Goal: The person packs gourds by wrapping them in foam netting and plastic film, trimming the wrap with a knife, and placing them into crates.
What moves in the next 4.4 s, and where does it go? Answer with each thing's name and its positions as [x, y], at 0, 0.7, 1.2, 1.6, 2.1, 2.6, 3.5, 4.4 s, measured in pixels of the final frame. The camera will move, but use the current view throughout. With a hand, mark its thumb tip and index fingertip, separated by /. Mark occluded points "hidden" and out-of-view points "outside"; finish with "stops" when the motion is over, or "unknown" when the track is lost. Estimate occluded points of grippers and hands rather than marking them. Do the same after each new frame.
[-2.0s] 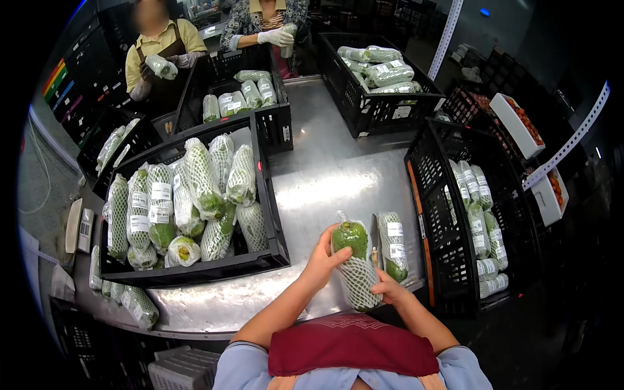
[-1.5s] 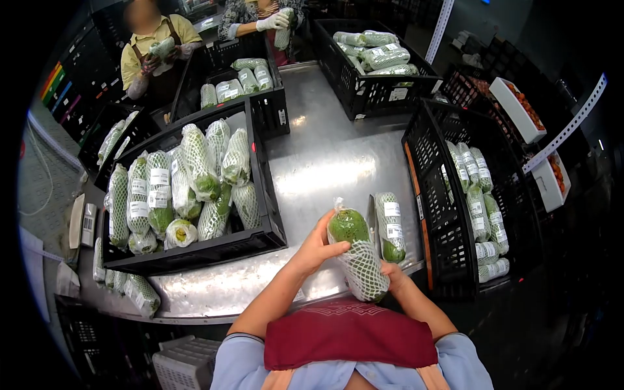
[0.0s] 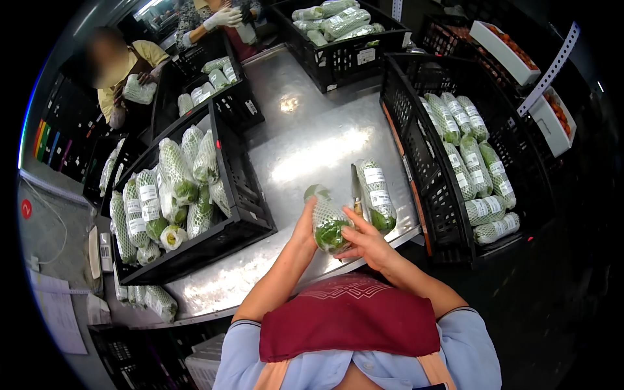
green gourd in foam net and plastic wrap: [330, 220] [334, 200] [350, 209] [341, 217] [325, 219] [320, 237] [316, 235] [317, 228]
left hand: [313, 196]/[328, 196] [325, 194]/[328, 181] [352, 218]/[335, 181] [339, 204]/[330, 181] [327, 220]/[314, 191] [322, 251]/[312, 218] [285, 215]/[299, 213] [276, 194]/[292, 203]
right hand: [344, 229]/[343, 211] [351, 248]/[357, 210] [344, 242]/[353, 208] [338, 250]/[338, 219] [328, 254]/[331, 221] [327, 259]/[329, 224] [328, 253]/[330, 223] [329, 249]/[332, 218]

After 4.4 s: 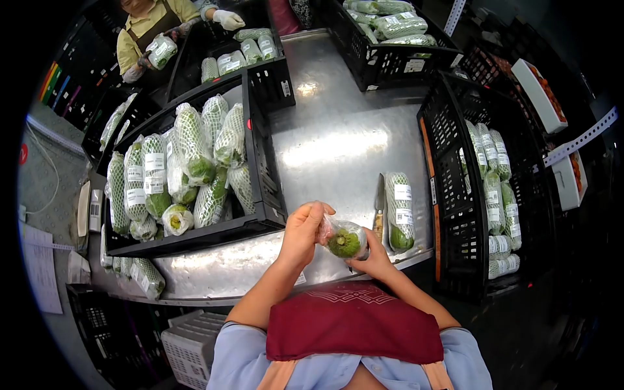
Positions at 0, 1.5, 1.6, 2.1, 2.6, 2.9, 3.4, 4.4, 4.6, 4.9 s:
green gourd in foam net and plastic wrap: [346, 241] [358, 241] [358, 238] [360, 236] [364, 238] [365, 241] [364, 253] [351, 259] [349, 251] [327, 241]
knife with wooden handle: [379, 207] [379, 207] [379, 207] [379, 207] [379, 207] [379, 207] [379, 207] [379, 207] [379, 207] [375, 191]
left hand: [316, 201]/[331, 213] [350, 222]/[350, 215] [346, 215]/[349, 216] [345, 213]/[351, 219] [344, 216]/[346, 227] [357, 243]/[341, 243] [358, 235]/[367, 232] [344, 283]/[363, 238] [347, 274]/[355, 231] [334, 263]/[324, 222]
right hand: [348, 261]/[358, 230] [370, 226]/[369, 230] [368, 222]/[368, 224] [373, 220]/[377, 212] [390, 223]/[390, 225] [383, 233]/[386, 236] [378, 236]/[383, 236] [373, 238]/[376, 241] [379, 219]/[376, 221] [371, 228]/[369, 209]

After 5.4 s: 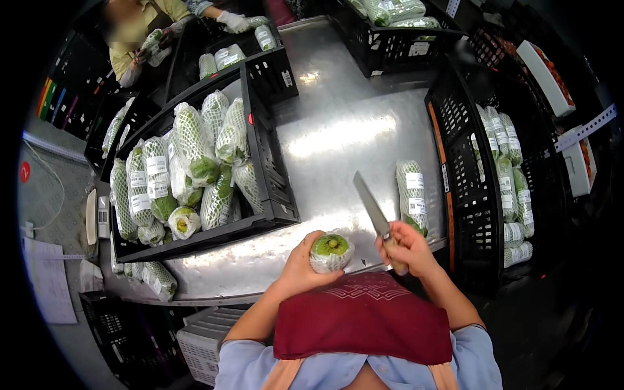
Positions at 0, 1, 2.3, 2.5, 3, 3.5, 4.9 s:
green gourd in foam net and plastic wrap: [331, 253] [339, 257] [347, 260] [346, 260] [347, 263] [351, 261] [343, 224]
knife with wooden handle: [378, 220] [370, 270] [382, 256] [379, 261] [394, 234] [375, 232] [408, 254]
left hand: [341, 274]/[325, 235] [337, 285]/[344, 242] [351, 286]/[345, 243] [352, 283]/[343, 243] [354, 283]/[342, 247] [358, 280]/[352, 242] [346, 218]/[345, 214]
right hand: [386, 250]/[379, 228] [376, 275]/[367, 251] [383, 269]/[377, 249] [379, 274]/[374, 252] [396, 257]/[394, 237] [365, 253]/[367, 246] [383, 256]/[384, 241]

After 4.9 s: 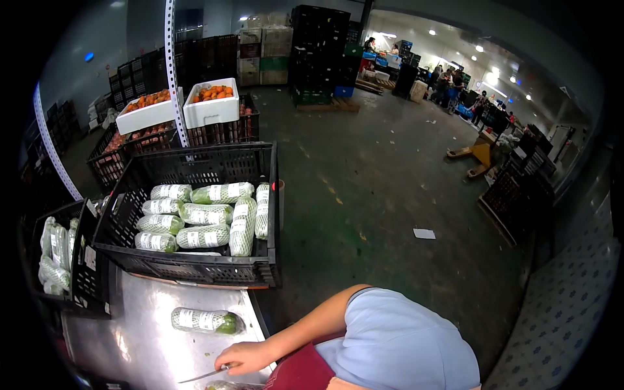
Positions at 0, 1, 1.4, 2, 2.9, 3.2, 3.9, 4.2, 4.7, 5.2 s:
knife with wooden handle: [209, 373] [212, 382] outside outside [210, 374] outside [211, 374] [232, 377] [223, 381] [226, 381]
left hand: [217, 385]/[216, 382] [236, 386]/[213, 379] [249, 388]/[216, 387] stops
right hand: [233, 372]/[221, 369] [235, 374]/[222, 372] [241, 382]/[229, 383] [240, 379]/[227, 380] [226, 365]/[213, 366] [238, 377]/[226, 380] [225, 363]/[212, 363] [228, 369]/[220, 370] [221, 379]/[226, 380] [225, 379]/[231, 381]

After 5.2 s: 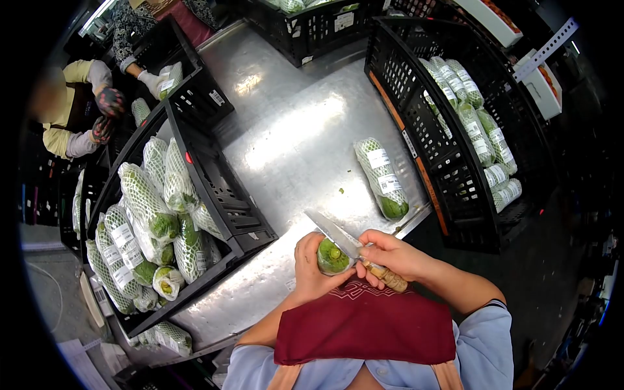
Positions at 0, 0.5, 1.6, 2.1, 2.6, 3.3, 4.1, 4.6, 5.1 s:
green gourd in foam net and plastic wrap: [334, 254] [336, 247] [329, 246] [361, 252] [377, 253] [375, 260] [380, 264] [386, 264] [395, 259]
knife with wooden handle: [351, 248] [342, 263] [329, 188] stops
left hand: [351, 269]/[324, 237] [349, 271]/[324, 237] [295, 237]/[305, 230] [272, 234]/[279, 229] [334, 247]/[309, 216] [275, 227]/[282, 227] [300, 237]/[308, 242] [343, 267]/[333, 231] [324, 244]/[329, 233]
right hand: [362, 251]/[356, 255] [364, 266]/[355, 270] [351, 270]/[318, 225] [378, 264]/[345, 224] [399, 246]/[352, 235] [385, 254]/[351, 250] [385, 259]/[362, 244] [389, 250]/[363, 247] [395, 234]/[376, 266]

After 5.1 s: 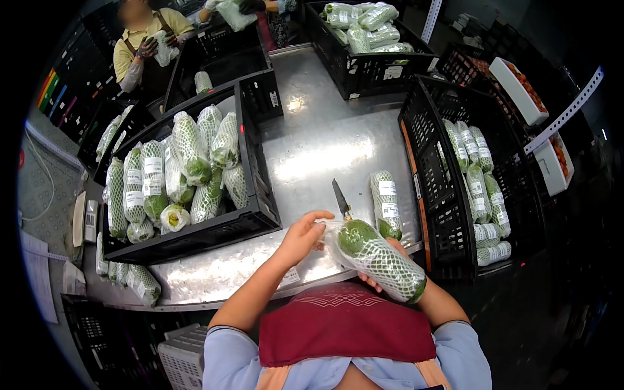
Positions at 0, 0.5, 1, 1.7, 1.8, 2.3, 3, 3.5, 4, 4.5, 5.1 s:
green gourd in foam net and plastic wrap: [378, 260] [376, 255] [344, 249] [346, 247] [346, 245] [331, 226] [331, 207] [189, 219] [79, 122] [70, 109] hidden
left hand: [325, 226]/[331, 221] [321, 229]/[323, 226] [301, 219]/[306, 226] [316, 220]/[323, 217] [321, 224]/[328, 218] [333, 238]/[320, 209] [295, 196]/[315, 187] [195, 210]/[230, 189] [66, 135]/[74, 135] [229, 124]/[245, 126] [393, 202]/[392, 206]
right hand: [384, 241]/[361, 260] [368, 239]/[350, 256] [341, 265]/[337, 223] [346, 268]/[343, 209] [347, 269]/[344, 210] [328, 251]/[339, 204] [338, 258]/[348, 209] [326, 251]/[318, 234] [336, 243]/[333, 234] [389, 258]/[383, 249] [495, 186]/[493, 189]

